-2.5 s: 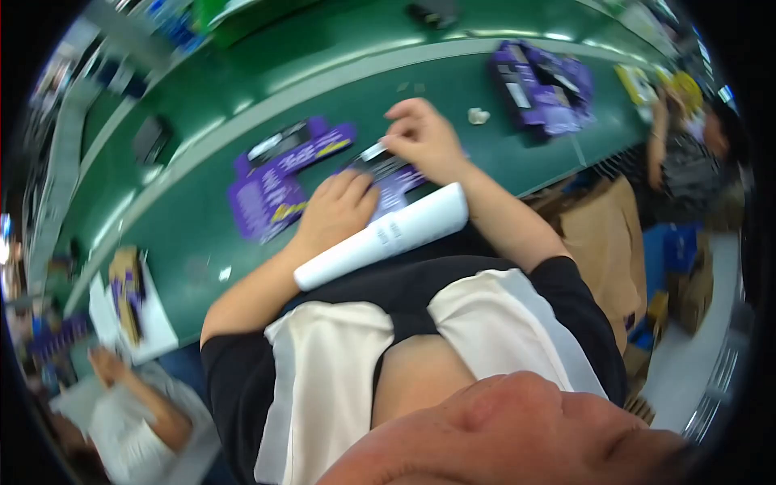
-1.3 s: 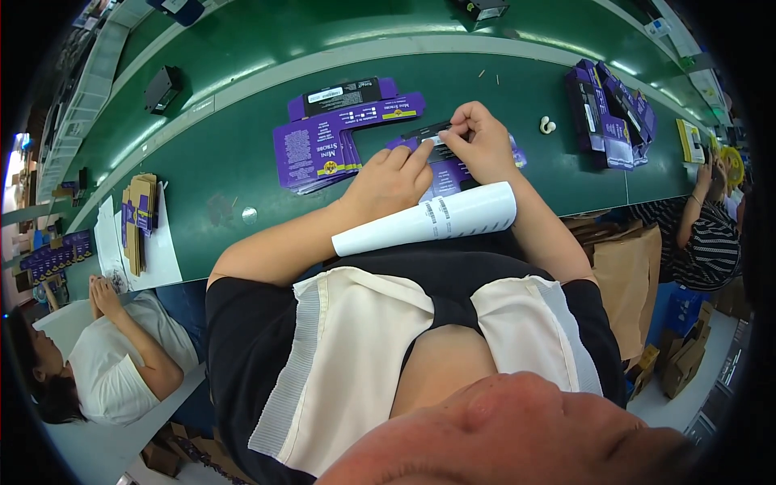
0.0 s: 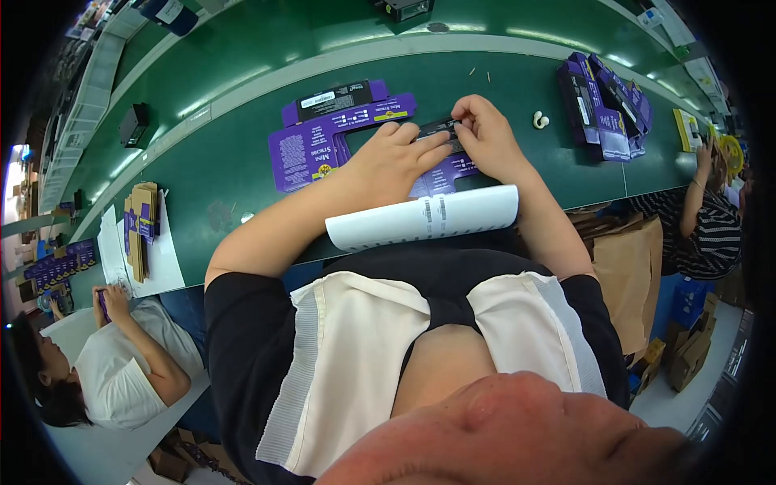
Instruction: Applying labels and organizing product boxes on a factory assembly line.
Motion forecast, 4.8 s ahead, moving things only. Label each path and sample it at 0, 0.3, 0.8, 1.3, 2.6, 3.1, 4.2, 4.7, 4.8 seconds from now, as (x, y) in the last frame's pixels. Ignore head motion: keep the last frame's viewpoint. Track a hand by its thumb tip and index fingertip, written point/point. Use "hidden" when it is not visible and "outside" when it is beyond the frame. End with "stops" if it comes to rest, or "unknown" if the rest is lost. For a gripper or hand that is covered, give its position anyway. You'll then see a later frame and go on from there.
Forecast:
flat purple product box: (436, 164) (443, 159) (437, 159) (329, 130) stops
small white barcode label: hidden (432, 139) (429, 136) (317, 101) stops
left hand: (423, 178)/(428, 155) (413, 190)/(420, 156) (413, 153)/(417, 128) (297, 100)/(309, 85) (403, 216)/(423, 204) stops
right hand: (460, 129)/(456, 114) (472, 162)/(470, 143) (472, 164)/(469, 142) (473, 177)/(468, 162) (532, 132)/(531, 112) (542, 131)/(538, 118) outside outside outside

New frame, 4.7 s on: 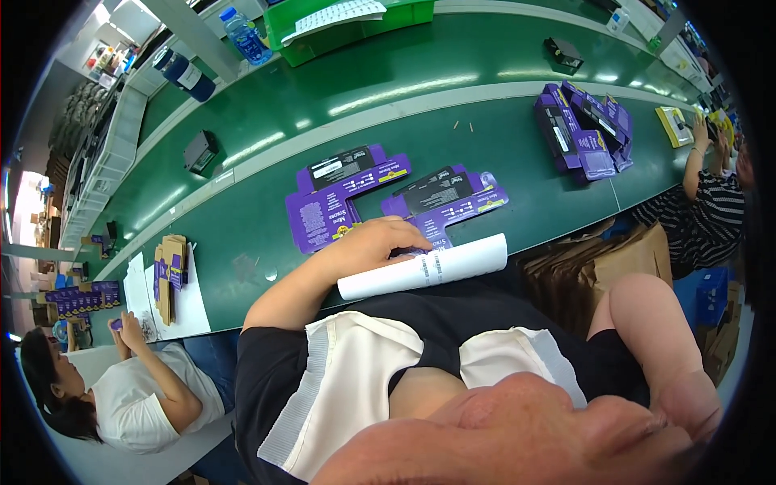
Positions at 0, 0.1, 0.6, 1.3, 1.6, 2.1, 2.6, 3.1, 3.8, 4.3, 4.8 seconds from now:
curled white label sheet: (423, 268) (423, 268) (409, 280) (411, 268) stops
small white barcode label: hidden hidden hidden hidden hidden (471, 296) (453, 170) (436, 190) (434, 195) stops
left hand: (406, 260)/(424, 249) (407, 261)/(424, 250) (402, 261)/(417, 249) (378, 281)/(401, 262) (374, 276)/(398, 266) (379, 272)/(400, 266) (422, 241)/(420, 207) (430, 255)/(419, 219) (429, 257)/(422, 219) (427, 255)/(417, 222) (424, 251)/(419, 220)
right hand: outside outside (439, 294)/(426, 249) (459, 258)/(443, 235) (455, 259)/(442, 238) (473, 290)/(463, 282) (453, 174)/(450, 160) (430, 192)/(427, 170) (429, 195)/(427, 172) (434, 191)/(431, 168) (442, 189)/(438, 168)

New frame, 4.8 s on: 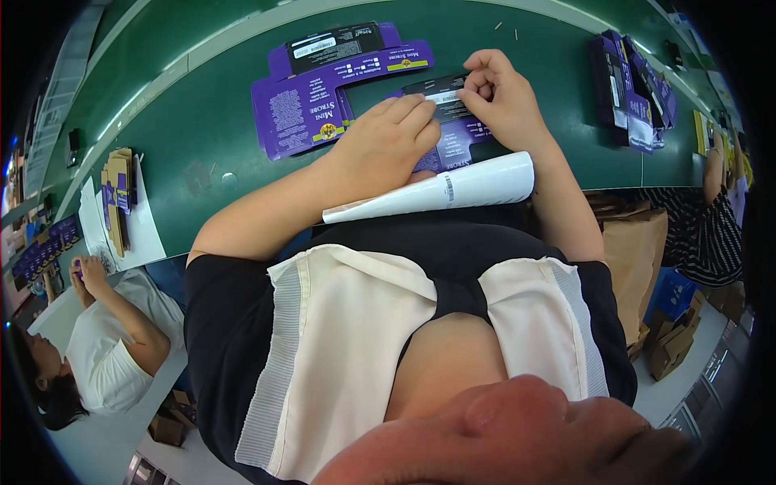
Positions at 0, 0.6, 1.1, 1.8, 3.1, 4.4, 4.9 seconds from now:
flat purple product box: (453, 125) (453, 125) (456, 116) (341, 94) (331, 98) stops
small white barcode label: (443, 97) (449, 93) (455, 90) (321, 59) stops
small white barcode label: hidden hidden hidden hidden (494, 94) (452, 99) (452, 98)
left hand: (430, 166)/(431, 128) (433, 141)/(444, 109) (444, 126)/(460, 90) (349, 76)/(373, 41) (427, 154)/(440, 124) (429, 156)/(443, 129) (429, 155)/(443, 131)
right hand: (465, 95)/(466, 69) (478, 103)/(474, 80) (496, 132)/(495, 106) (497, 214)/(491, 162) (497, 93)/(503, 72) (456, 98)/(466, 87) (473, 95)/(477, 79)

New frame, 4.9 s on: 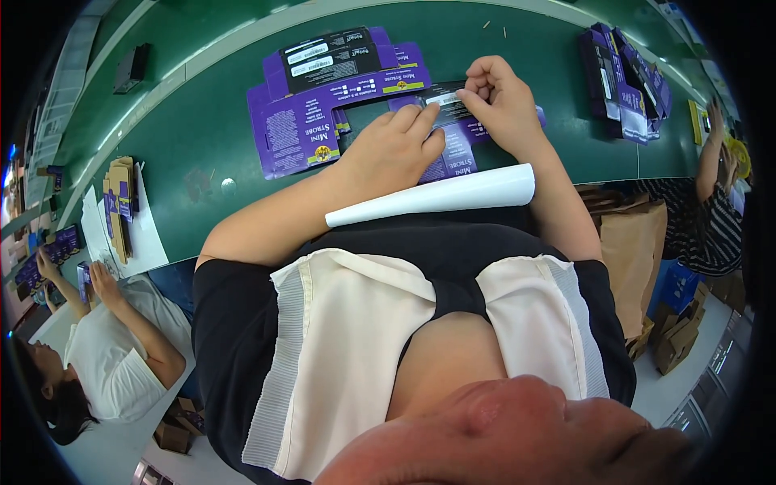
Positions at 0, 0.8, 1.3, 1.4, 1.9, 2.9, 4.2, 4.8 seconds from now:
flat purple product box: (453, 130) (453, 130) (462, 131) (468, 130) (389, 117) (304, 108) hidden hidden
stack of flat purple boxes: (325, 107) (325, 107) (325, 107) (325, 107) (325, 107) (307, 107) (246, 36) (254, 45)
small white barcode label: (444, 98) (442, 99) (446, 96) (449, 95) (370, 49) hidden hidden hidden
left hand: (424, 155)/(436, 130) (424, 150)/(438, 125) (423, 147)/(434, 120) (419, 143)/(430, 113) (351, 60)/(372, 32) (302, 87)/(293, 65) (238, 112)/(247, 24) (230, 76)/(236, 48)
right hand: (465, 94)/(468, 78) (467, 109)/(456, 86) (491, 134)/(486, 95) (495, 134)/(491, 95) (503, 138)/(524, 103) (326, 139)/(333, 120) (366, 36)/(321, 13) (372, 36)/(304, 18)

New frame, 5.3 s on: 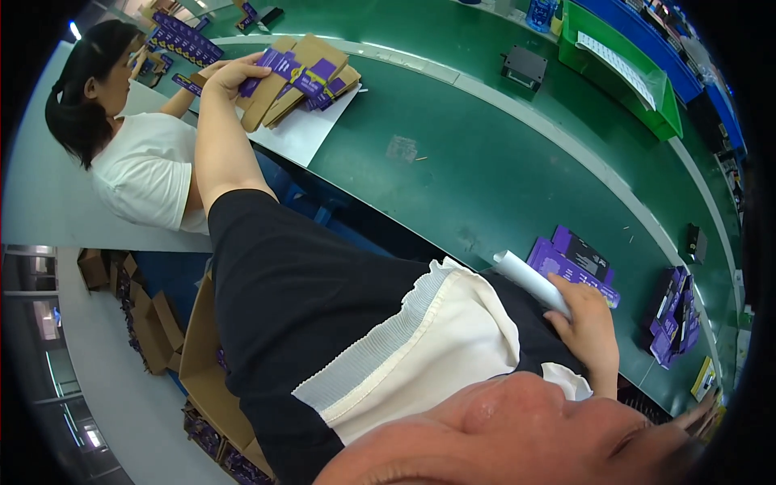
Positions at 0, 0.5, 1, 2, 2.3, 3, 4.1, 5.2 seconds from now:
curled white label sheet: (536, 285) (521, 270) (525, 287) (532, 284) (532, 283) (533, 283) (531, 290) (524, 253)
stack of flat purple boxes: (289, 76) (299, 85) (290, 90) (298, 96) (298, 93) (303, 80) (321, 72) (336, 79)
left hand: (267, 69)/(274, 54) (277, 77)/(288, 66) (282, 71)/(288, 59) (309, 119)/(291, 91) (312, 120)/(301, 91) (330, 83)/(321, 66) (344, 77)/(328, 43) (505, 222)/(508, 207)
right hand: (551, 320)/(552, 278) (540, 310)/(544, 270) (555, 332)/(569, 304) (565, 332)/(574, 303) (565, 331)/(574, 303) (562, 332)/(571, 304) (559, 332)/(572, 317) (560, 418)/(567, 415)

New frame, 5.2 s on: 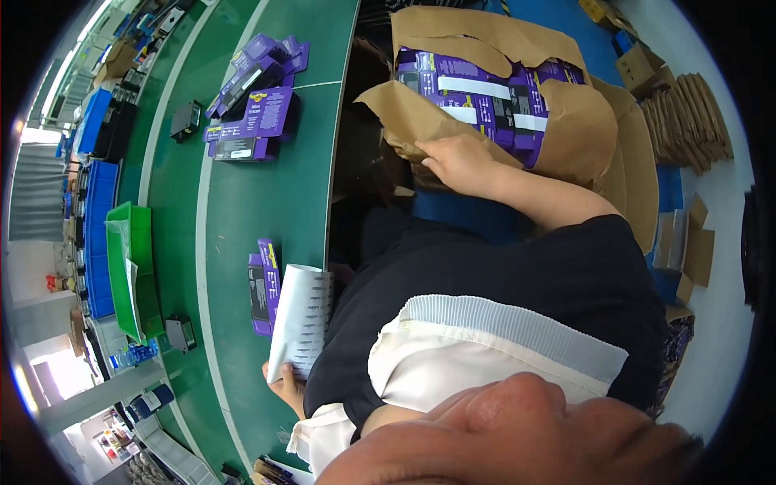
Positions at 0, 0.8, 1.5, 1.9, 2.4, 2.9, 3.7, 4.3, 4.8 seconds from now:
curled white label sheet: (301, 323) (301, 323) (295, 327) (279, 322) (292, 326) (302, 327) (313, 325) stops
brown paper wrapping: (491, 121) (475, 117) stops
torn piece of brown paper: (473, 42) (455, 19) (374, 7) (650, 132) hidden hidden hidden hidden hidden
left hand: (284, 365)/(276, 359) (287, 366)/(278, 359) (279, 376)/(273, 364) (257, 383)/(263, 376) (271, 369)/(269, 361) (284, 372)/(279, 363) (304, 372)/(299, 367) stops
right hand: (433, 164)/(428, 151) (469, 17)/(467, 17) (456, 5)/outside (660, 154)/(661, 154) (629, 90)/(630, 85) (478, 67)/(491, 77) (482, 68)/(487, 73) (486, 67)/(489, 71) (489, 79)/(489, 82)

